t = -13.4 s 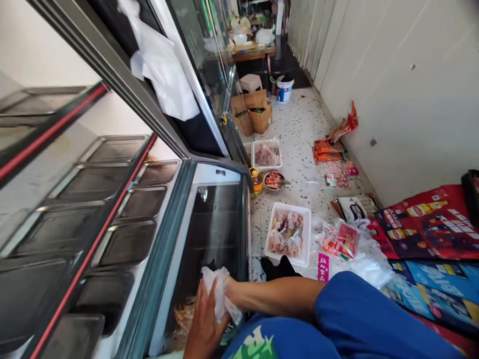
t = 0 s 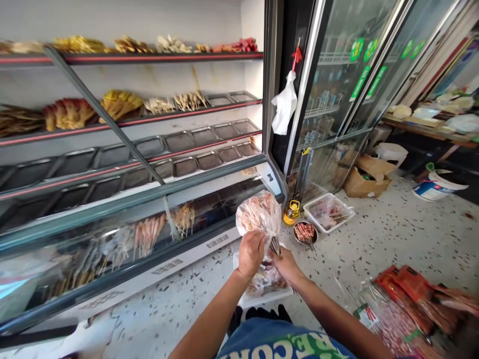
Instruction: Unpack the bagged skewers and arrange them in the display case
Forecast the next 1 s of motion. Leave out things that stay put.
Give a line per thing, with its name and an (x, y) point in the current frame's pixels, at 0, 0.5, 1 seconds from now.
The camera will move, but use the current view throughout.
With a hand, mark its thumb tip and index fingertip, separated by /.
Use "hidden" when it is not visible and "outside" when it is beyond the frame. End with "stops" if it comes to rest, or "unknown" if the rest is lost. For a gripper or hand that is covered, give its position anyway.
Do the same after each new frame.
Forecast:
left hand: (263, 237)/(265, 234) (270, 235)/(268, 237) (253, 220)/(257, 216)

